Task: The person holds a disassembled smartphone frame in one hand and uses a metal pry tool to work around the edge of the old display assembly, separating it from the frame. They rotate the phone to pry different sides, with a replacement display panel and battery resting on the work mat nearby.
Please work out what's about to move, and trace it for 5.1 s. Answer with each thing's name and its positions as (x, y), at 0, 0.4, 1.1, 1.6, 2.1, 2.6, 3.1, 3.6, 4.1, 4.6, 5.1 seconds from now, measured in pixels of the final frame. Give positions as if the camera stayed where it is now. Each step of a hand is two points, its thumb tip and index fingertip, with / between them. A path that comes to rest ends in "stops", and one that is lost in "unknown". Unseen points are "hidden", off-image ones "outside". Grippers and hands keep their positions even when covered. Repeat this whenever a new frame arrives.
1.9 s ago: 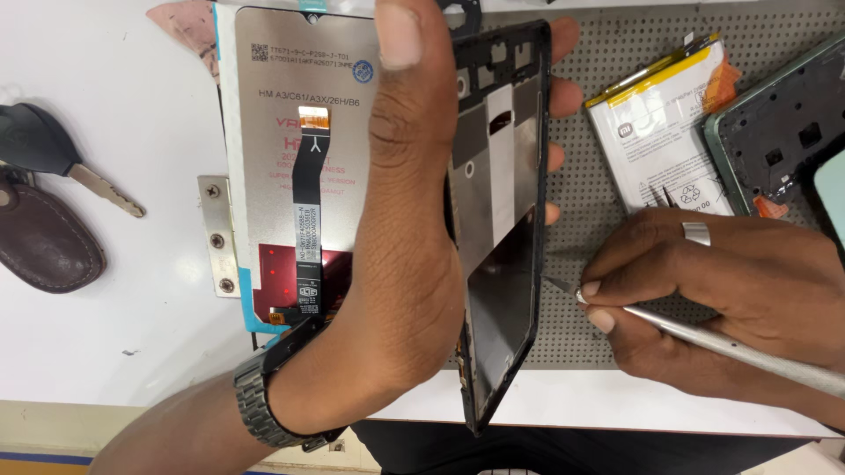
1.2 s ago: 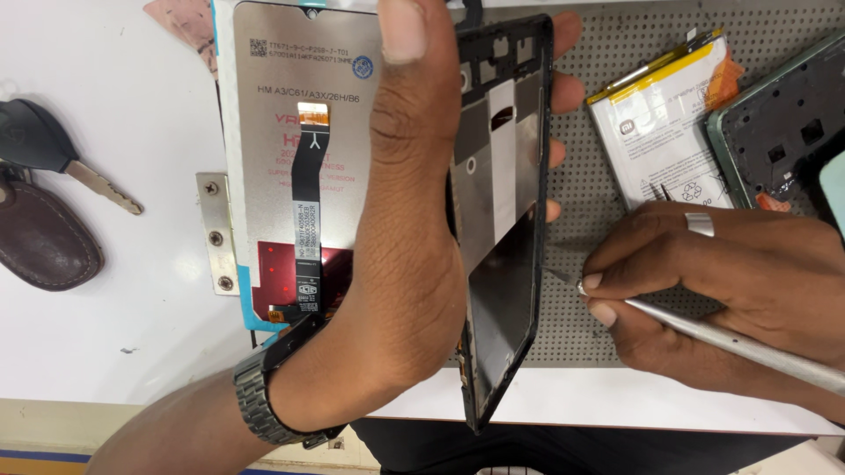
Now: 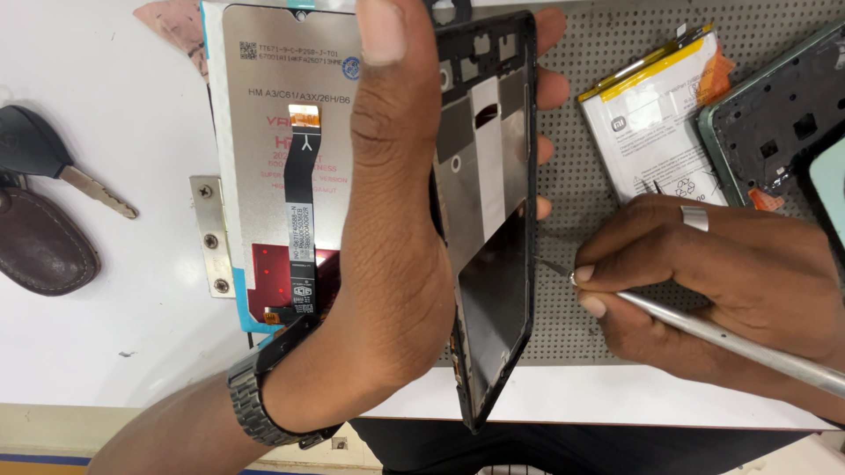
silver metal pry tool: (704, 332) (704, 335) (701, 333) (702, 343) (784, 293) (722, 360) (706, 348) stops
left hand: (365, 93)/(534, 63) (359, 101)/(512, 54) (363, 96)/(520, 51) (350, 121)/(509, 57) (356, 50)/(527, 42) (358, 63)/(523, 48) (376, 69)/(519, 60) (372, 77)/(516, 48) (355, 78)/(505, 57) (370, 96)/(510, 70) (366, 96)/(513, 69)
right hand: (587, 310)/(600, 282) (583, 316)/(604, 292) (586, 311)/(602, 289) (578, 321)/(608, 305) (670, 284)/(677, 282) (599, 314)/(614, 272) (593, 309)/(606, 273) (587, 314)/(604, 292) (585, 320)/(600, 291) (587, 312)/(602, 290) (582, 311)/(601, 292)

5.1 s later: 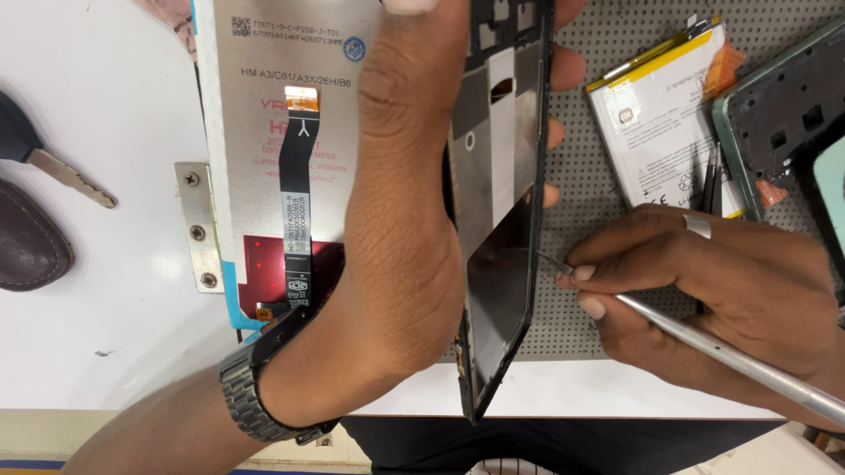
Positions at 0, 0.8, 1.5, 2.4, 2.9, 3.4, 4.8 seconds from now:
silver metal pry tool: (705, 343) (702, 343) (710, 349) (708, 355) (710, 359) (708, 362) (705, 365)
left hand: (378, 71)/(524, 53) (368, 60)/(521, 52) (384, 51)/(532, 26) (374, 80)/(523, 26) (374, 80)/(530, 36) (376, 107)/(523, 47) (374, 87)/(520, 47)
right hand: (584, 306)/(603, 287) (582, 309)/(606, 286) (569, 305)/(597, 290) (576, 307)/(597, 288) (572, 314)/(596, 302) (574, 328)/(593, 303) (574, 321)/(600, 304)

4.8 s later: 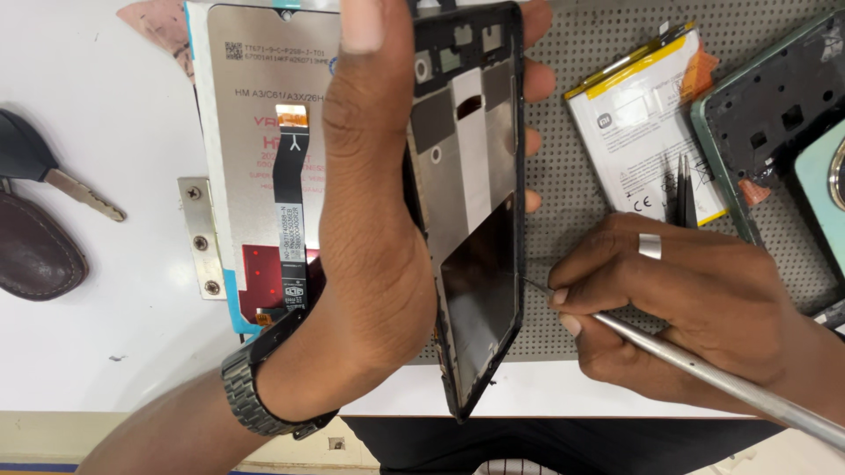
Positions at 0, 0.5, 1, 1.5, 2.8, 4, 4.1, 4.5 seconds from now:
left hand: (341, 110)/(492, 62) (340, 135)/(490, 83) (334, 86)/(492, 60) (332, 113)/(489, 67) (333, 104)/(499, 52) (329, 111)/(502, 56) (335, 103)/(507, 59) (334, 102)/(504, 46)
right hand: (564, 322)/(589, 305) (563, 312)/(589, 300) (567, 320)/(586, 303) (568, 323)/(590, 305) (564, 339)/(587, 311) (566, 341)/(583, 318) (573, 338)/(582, 322) (565, 345)/(586, 319)

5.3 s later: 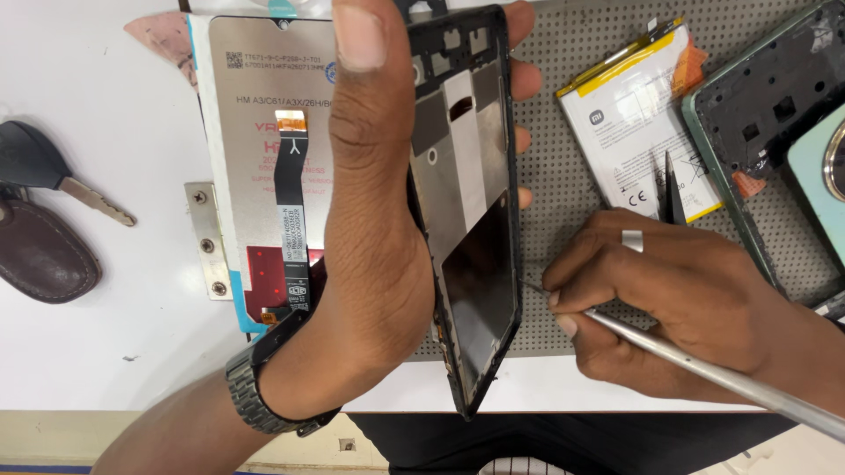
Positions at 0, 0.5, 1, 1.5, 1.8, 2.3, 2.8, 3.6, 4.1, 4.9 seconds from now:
left hand: (345, 132)/(489, 61) (341, 129)/(483, 60) (355, 129)/(483, 71) (346, 128)/(489, 58) (351, 133)/(488, 73) (351, 115)/(486, 57) (356, 121)/(486, 60) (351, 129)/(490, 71) (342, 117)/(490, 54) (340, 137)/(476, 49)
right hand: (561, 336)/(582, 315) (566, 326)/(580, 307) (567, 325)/(582, 306) (563, 342)/(584, 315) (565, 354)/(575, 319) (565, 339)/(585, 315) (565, 344)/(588, 319) (560, 339)/(585, 312) stops

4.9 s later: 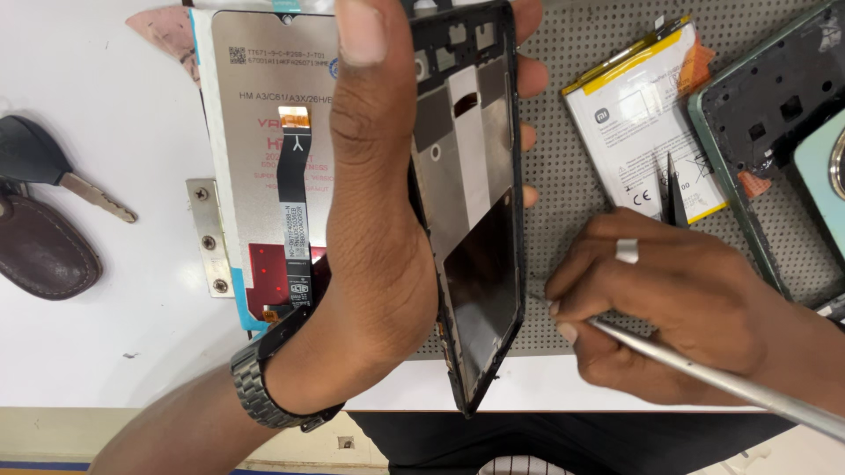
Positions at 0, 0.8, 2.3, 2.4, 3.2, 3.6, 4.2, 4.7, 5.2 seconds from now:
black smartphone frame: (467, 202) (468, 199) (467, 202) (467, 201) (467, 201) (466, 201) (462, 203) (441, 175) (432, 155)
silver metal pry tool: (689, 368) (688, 369) (688, 378) (688, 376) (690, 363) (688, 375) (688, 377) (687, 378) (691, 343)
left hand: (343, 134)/(480, 46) (344, 130)/(480, 50) (342, 125)/(485, 47) (342, 125)/(485, 46) (348, 130)/(480, 60) (334, 134)/(478, 55) (328, 130)/(480, 71) (178, 110)/(401, 47) (222, 62)/(416, 45)
right hand: (564, 334)/(577, 319) (561, 341)/(572, 318) (575, 344)/(580, 330) (571, 338)/(577, 328) (569, 340)/(584, 320) (572, 343)/(578, 331) (568, 345)/(575, 327) (564, 318)/(591, 297) (565, 304)/(591, 274)

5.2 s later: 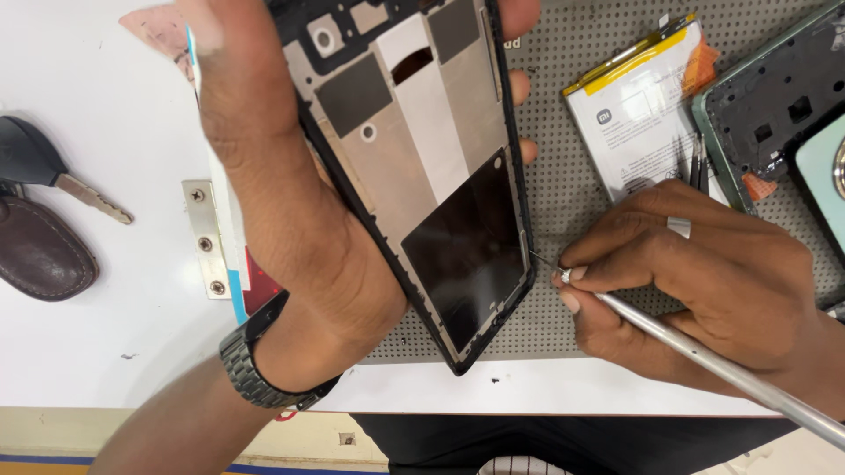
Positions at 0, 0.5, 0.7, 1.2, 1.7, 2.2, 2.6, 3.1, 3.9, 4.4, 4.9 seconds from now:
black smartphone frame: (429, 158) (429, 158) (428, 159) (428, 158) (429, 157) (425, 156) (425, 157) (426, 157) (430, 173) (439, 188) (439, 192)
left hand: (213, 64)/(413, 45) (233, 49)/(409, 49) (227, 53)/(416, 42) (267, 103)/(423, 61) (232, 60)/(420, 56) (253, 65)/(418, 48) (269, 113)/(419, 69) (277, 81)/(420, 25) (180, 17)/outside outside outside
right hand: (565, 308)/(592, 278) (565, 300)/(601, 283) (568, 303)/(598, 292) (564, 303)/(596, 283) (564, 302)/(595, 280) (561, 305)/(597, 289) (560, 302)/(593, 290) (569, 302)/(598, 290) (563, 296)/(591, 289) (568, 285)/(591, 285) (562, 288)/(592, 288)

